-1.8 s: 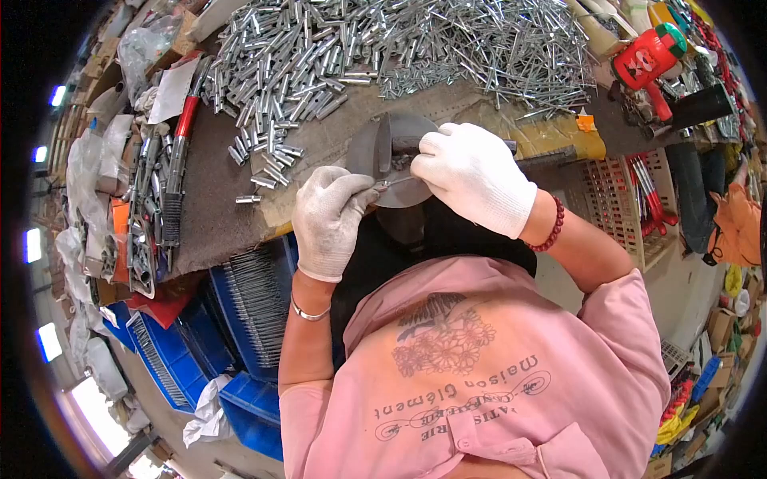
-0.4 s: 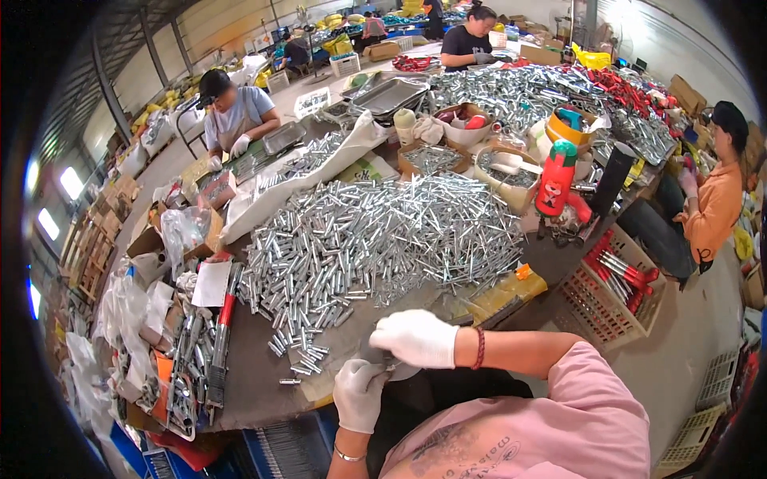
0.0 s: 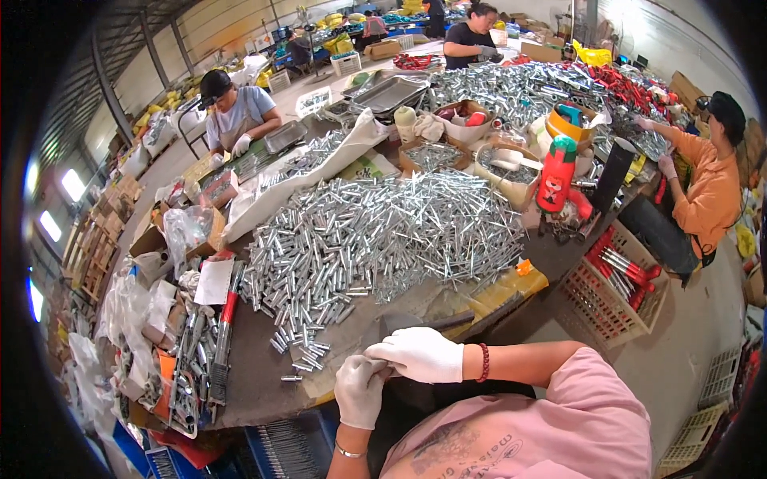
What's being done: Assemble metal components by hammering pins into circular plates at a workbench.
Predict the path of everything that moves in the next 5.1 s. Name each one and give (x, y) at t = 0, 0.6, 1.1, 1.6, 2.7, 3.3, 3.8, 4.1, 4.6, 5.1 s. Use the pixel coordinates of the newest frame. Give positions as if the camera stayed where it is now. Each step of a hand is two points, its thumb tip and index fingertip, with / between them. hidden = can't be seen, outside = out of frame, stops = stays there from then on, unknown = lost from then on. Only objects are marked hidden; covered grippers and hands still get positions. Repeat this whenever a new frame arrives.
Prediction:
hammer: (422, 323) (422, 323) (405, 322) (410, 342) (409, 330) stops
silver metal sleeve: (386, 363) (388, 359) (391, 357) (391, 363) (391, 366) (384, 371) (303, 444) outside hidden hidden
thin metal rod: hidden hidden (414, 347) (413, 353) (410, 357) (407, 389) (335, 449) hidden hidden hidden
silver metal sleeve: (291, 378) (291, 378) (291, 378) (291, 378) (291, 378) (291, 378) (291, 378) (291, 378) (291, 378) (331, 372)
left hand: (384, 370)/(383, 366) (382, 371)/(375, 366) (388, 362)/(385, 359) (389, 371)/(387, 363) (390, 374)/(385, 365) (387, 382)/(364, 363) (311, 446)/(297, 445) (293, 478)/outside (253, 449)/(248, 450) (296, 383)/(295, 376)
right hand: (392, 365)/(370, 354) (387, 372)/(372, 363) (425, 322)/(412, 313) (437, 347)/(413, 334) (430, 357)/(426, 345) (423, 403)/(416, 394) (430, 390)/(411, 379) (426, 389)/(408, 382) (428, 394)/(413, 390) (437, 346)/(436, 343)

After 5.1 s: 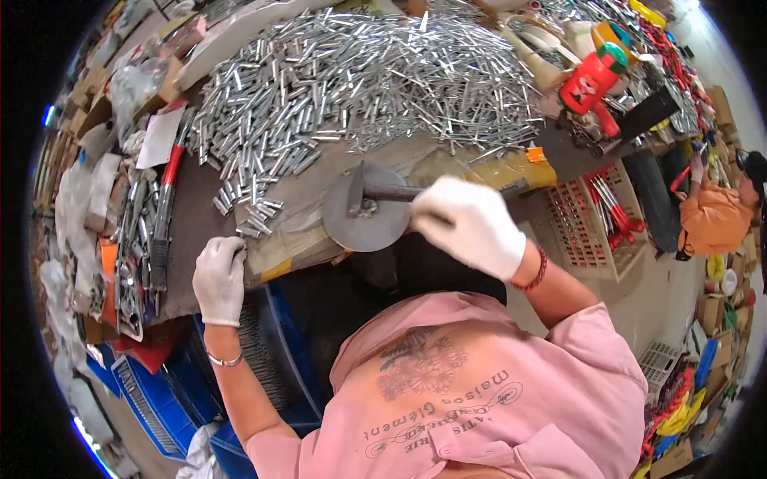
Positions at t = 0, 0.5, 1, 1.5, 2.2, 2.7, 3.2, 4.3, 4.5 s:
silver metal sleeve: (282, 242) (340, 233) (356, 229) stops
thin metal rod: hidden (447, 138) (384, 219) (376, 225) (391, 220) (386, 221) (391, 219) hidden hidden
left hand: (242, 255)/(241, 246) (327, 238)/(325, 229) (350, 237)/(348, 229) stops
right hand: (422, 221)/(421, 217) (453, 141)/(453, 139) (405, 217)/(404, 214) (396, 224)/(395, 221) (401, 154)/(401, 152) (382, 149)/(383, 144) (386, 148)/(387, 143) (353, 240)/(329, 225) (373, 226)/(350, 209)

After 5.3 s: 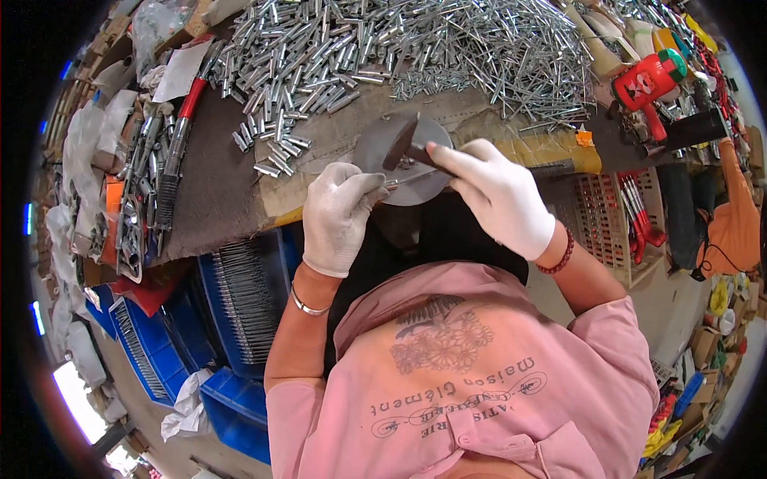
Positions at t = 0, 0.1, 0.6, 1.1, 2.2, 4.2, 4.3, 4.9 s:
silver metal sleeve: (388, 184) (389, 187) (387, 188) (322, 205) hidden hidden hidden hidden
thin metal rod: (416, 177) (422, 179) (411, 220) (359, 248) hidden hidden hidden hidden
silver metal sleeve: (266, 170) (266, 170) (266, 170) (266, 170) (266, 170) (389, 183) stops
thin metal rod: hidden hidden hidden hidden hidden (401, 180) (401, 180) (424, 176)
left hand: (380, 195)/(379, 181) (383, 196)/(380, 183) (378, 212)/(365, 182) (334, 225)/(308, 200) (209, 297)/(203, 300) (379, 189)/(377, 179) stops
right hand: (460, 184)/(432, 152) (456, 174)/(434, 145) (427, 243)/(424, 232) (416, 238)/(393, 192) (425, 210)/(402, 179) (416, 181)/(418, 178) (417, 181)/(417, 179) (449, 110)/(446, 107)

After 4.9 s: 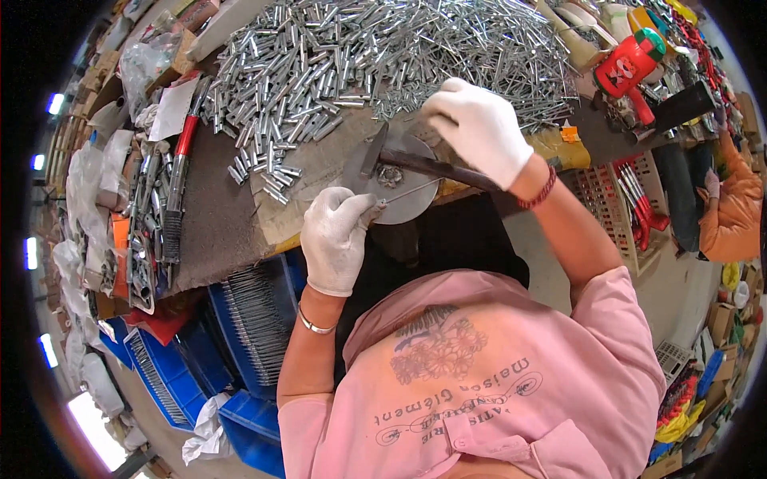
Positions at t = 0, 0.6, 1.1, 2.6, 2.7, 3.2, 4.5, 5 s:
hammer: (422, 164) (422, 164) (422, 164) (415, 187) (421, 163) (416, 156) stops
silver metal sleeve: (378, 205) (380, 202) (379, 203) (378, 198) (378, 196) (374, 209) (268, 298) (255, 350)
thin metal rod: (412, 192) (409, 191) hidden (428, 175) (409, 182) (399, 207) (304, 304) hidden
left hand: (374, 211)/(370, 203) (371, 209)/(371, 199) (377, 210)/(373, 199) (373, 211)/(372, 199) (375, 204)/(373, 194) (370, 213)/(365, 203) (280, 299)/(267, 295) (260, 341)/(253, 346)
right hand: (431, 124)/(428, 121) (402, 152)/(394, 148) (395, 188)/(368, 170) (463, 202)/(427, 187) (463, 190)/(433, 164) (419, 212)/(426, 203) (418, 241)/(394, 225) (407, 251)/(387, 241)

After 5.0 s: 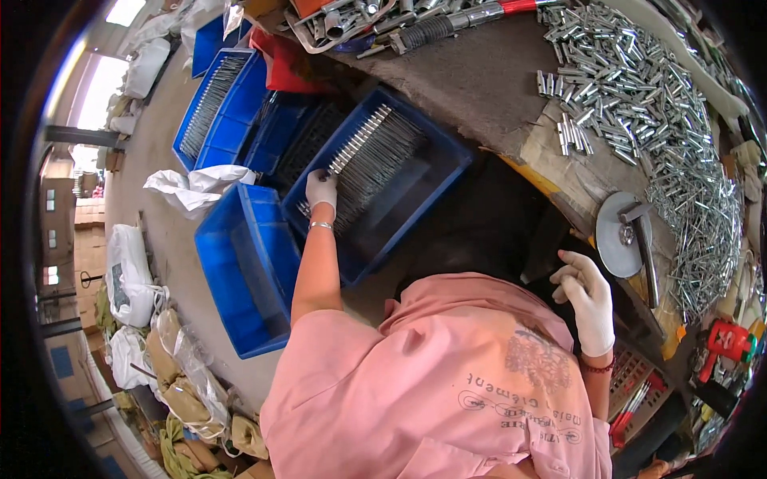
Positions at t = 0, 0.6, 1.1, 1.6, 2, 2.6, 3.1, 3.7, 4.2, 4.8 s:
silver metal sleeve: (563, 139) (563, 139) (566, 145) (616, 238) (616, 236) (612, 241) (612, 243) (612, 242) (614, 242) hidden
thin metal rod: hidden hidden hidden (624, 255) (610, 241) (604, 241) (617, 257) (619, 256) hidden hidden
left hand: (335, 175)/(323, 171) (537, 144)/(537, 120) (544, 149)/(553, 134) (595, 230)/(602, 227) (593, 230)/(601, 224) (588, 235)/(599, 229) stops
right hand: (567, 279)/(560, 255) (555, 290)/(548, 275) (665, 294)/(668, 292) (630, 276)/(634, 273) (616, 259)/(619, 260) (610, 251)/(611, 250) (644, 204)/(645, 201) (652, 228)/(658, 221) (621, 238)/(635, 196) (604, 236)/(612, 203)

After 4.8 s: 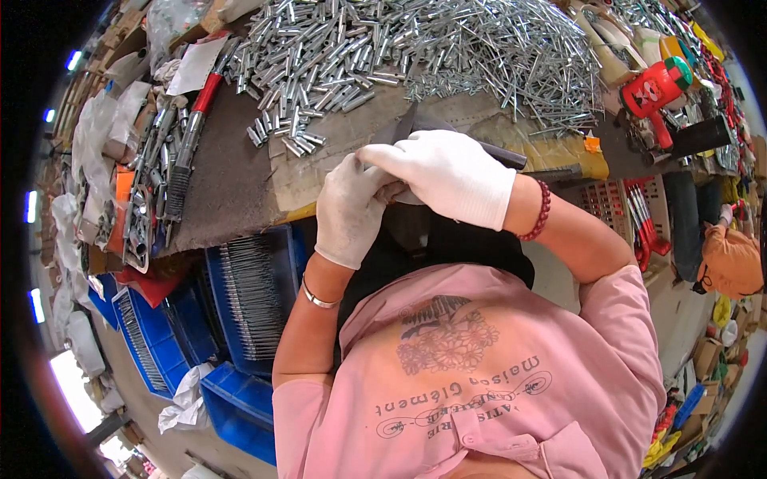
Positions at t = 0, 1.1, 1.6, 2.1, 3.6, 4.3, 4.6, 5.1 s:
hammer: (410, 122) (441, 149) (447, 150) stops
silver metal sleeve: hidden (398, 186) (399, 186) (327, 207) hidden hidden hidden hidden
thin metal rod: hidden (433, 181) (419, 219) (360, 248) hidden hidden hidden hidden
thin metal rod: hidden hidden hidden hidden hidden (491, 90) (425, 182) (411, 181)
left hand: (397, 189)/(399, 179) (391, 196)/(390, 182) (387, 208)/(371, 175) (338, 226)/(316, 203) (305, 121)/(286, 102) (385, 186)/(385, 173) stops
right hand: (399, 181)/(368, 156) (465, 179)/(449, 150) (434, 245)/(428, 230) (425, 251)/(405, 218) (426, 252)/(413, 238) (511, 108)/(512, 107) (445, 184)/(443, 181) (426, 180)/(429, 178)

